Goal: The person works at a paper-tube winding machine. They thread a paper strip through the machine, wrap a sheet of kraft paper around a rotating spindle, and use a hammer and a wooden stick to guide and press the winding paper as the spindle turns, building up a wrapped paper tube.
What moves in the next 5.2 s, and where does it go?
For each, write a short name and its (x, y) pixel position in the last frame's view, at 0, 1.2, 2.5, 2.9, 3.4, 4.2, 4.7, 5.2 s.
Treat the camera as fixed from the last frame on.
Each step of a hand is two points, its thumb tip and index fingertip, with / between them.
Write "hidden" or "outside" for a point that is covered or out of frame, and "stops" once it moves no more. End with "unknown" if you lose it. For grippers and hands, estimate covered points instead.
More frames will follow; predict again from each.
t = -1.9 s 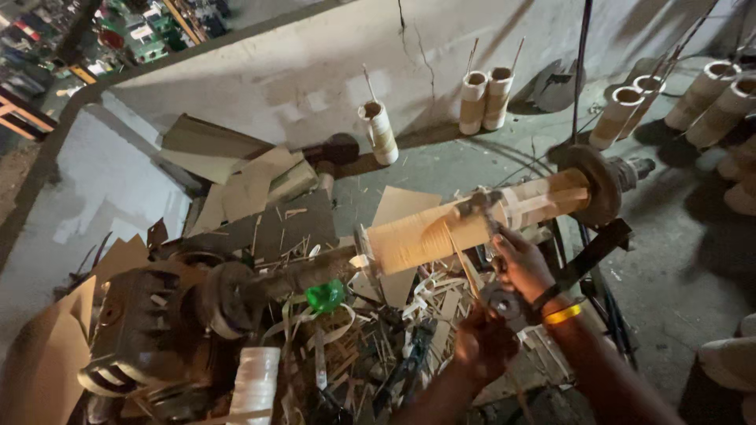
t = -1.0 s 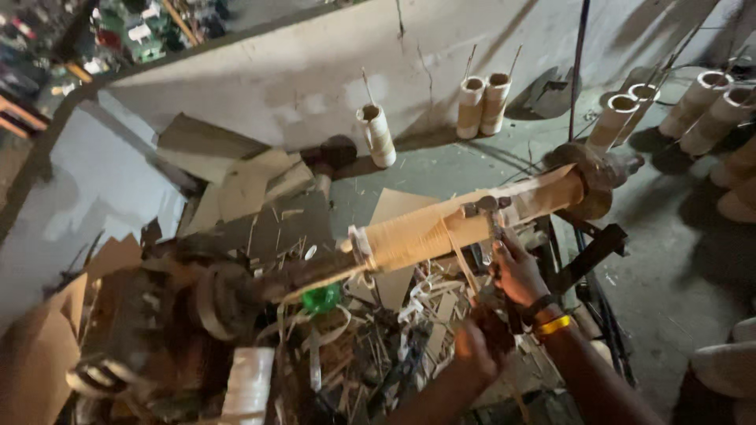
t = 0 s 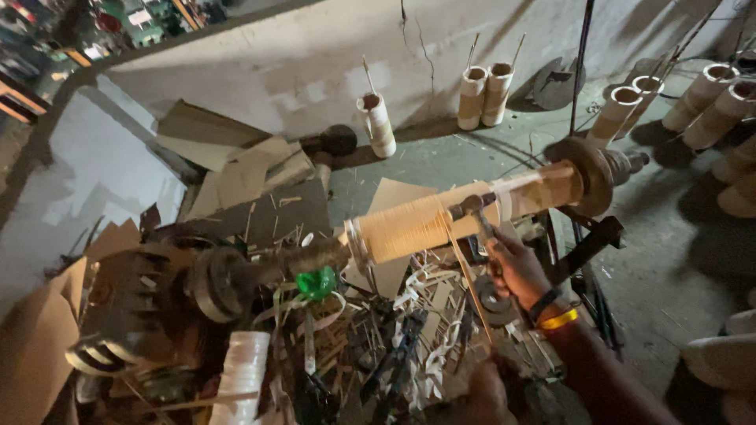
small metal hammer: (486, 227) (495, 212) (501, 212) (493, 216) (495, 221) stops
narrow kraft paper strip: (469, 277) (472, 254) (484, 262) (475, 254) (474, 252) (470, 251) (475, 259) (482, 268)
left hand: (492, 341)/(503, 362) (485, 286)/(494, 312) (517, 328)/(524, 351) (497, 289)/(496, 310) (484, 290)/(507, 302) (485, 294)/(500, 308) (497, 319)/(508, 336) (513, 335)/(527, 352)
right hand: (490, 243)/(483, 235) (497, 227)/(492, 215) (501, 229)/(496, 224) (504, 231)/(498, 218) (506, 233)/(501, 220) (500, 230)/(494, 230) (504, 233)/(497, 223) (503, 235)/(501, 221)

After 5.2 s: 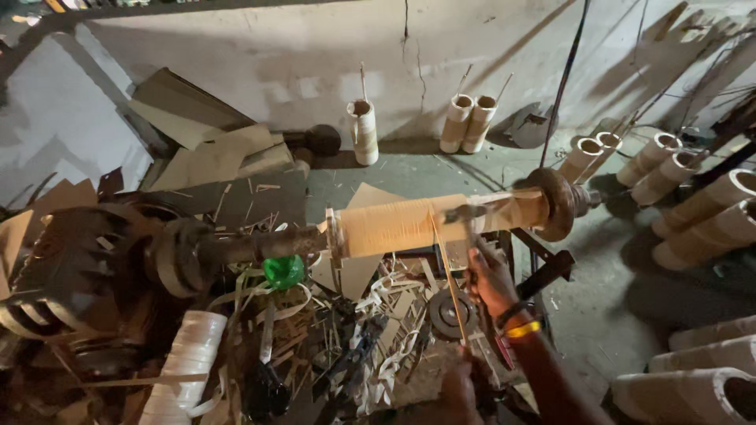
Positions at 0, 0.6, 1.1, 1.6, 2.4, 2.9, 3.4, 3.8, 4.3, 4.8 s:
small metal hammer: (471, 236) (472, 241) (473, 239) (474, 236) (479, 230) (480, 231) (479, 226) (486, 220) (486, 228) (492, 237)
narrow kraft paper strip: (450, 280) (450, 270) (451, 276) (452, 280) (457, 276) (454, 264) (459, 268) (461, 267) (462, 264) (470, 276)
left hand: (470, 347)/(481, 364) (459, 319)/(475, 339) (460, 317)/(468, 342) (465, 347)/(474, 369) (471, 339)/(483, 362) (464, 305)/(474, 324) (471, 316)/(479, 337) (471, 316)/(479, 336) (470, 293)/(474, 315) (495, 342)/(501, 359)
right hand: (476, 250)/(475, 237) (477, 253)/(471, 246) (478, 252)/(475, 239) (477, 250)/(473, 236) (481, 246)/(477, 234) (483, 243)/(478, 238) (486, 242)/(481, 233) (485, 237)/(480, 234) (490, 244)/(484, 245) (496, 253)/(490, 252)

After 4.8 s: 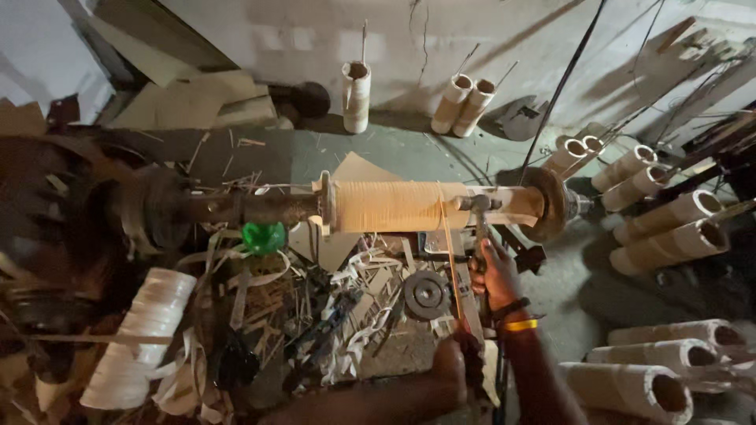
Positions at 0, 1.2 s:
small metal hammer: (482, 227) (473, 314)
left hand: (468, 328)/(472, 345) (451, 290)/(465, 310)
right hand: (484, 243)/(477, 241) (467, 344)/(470, 319)

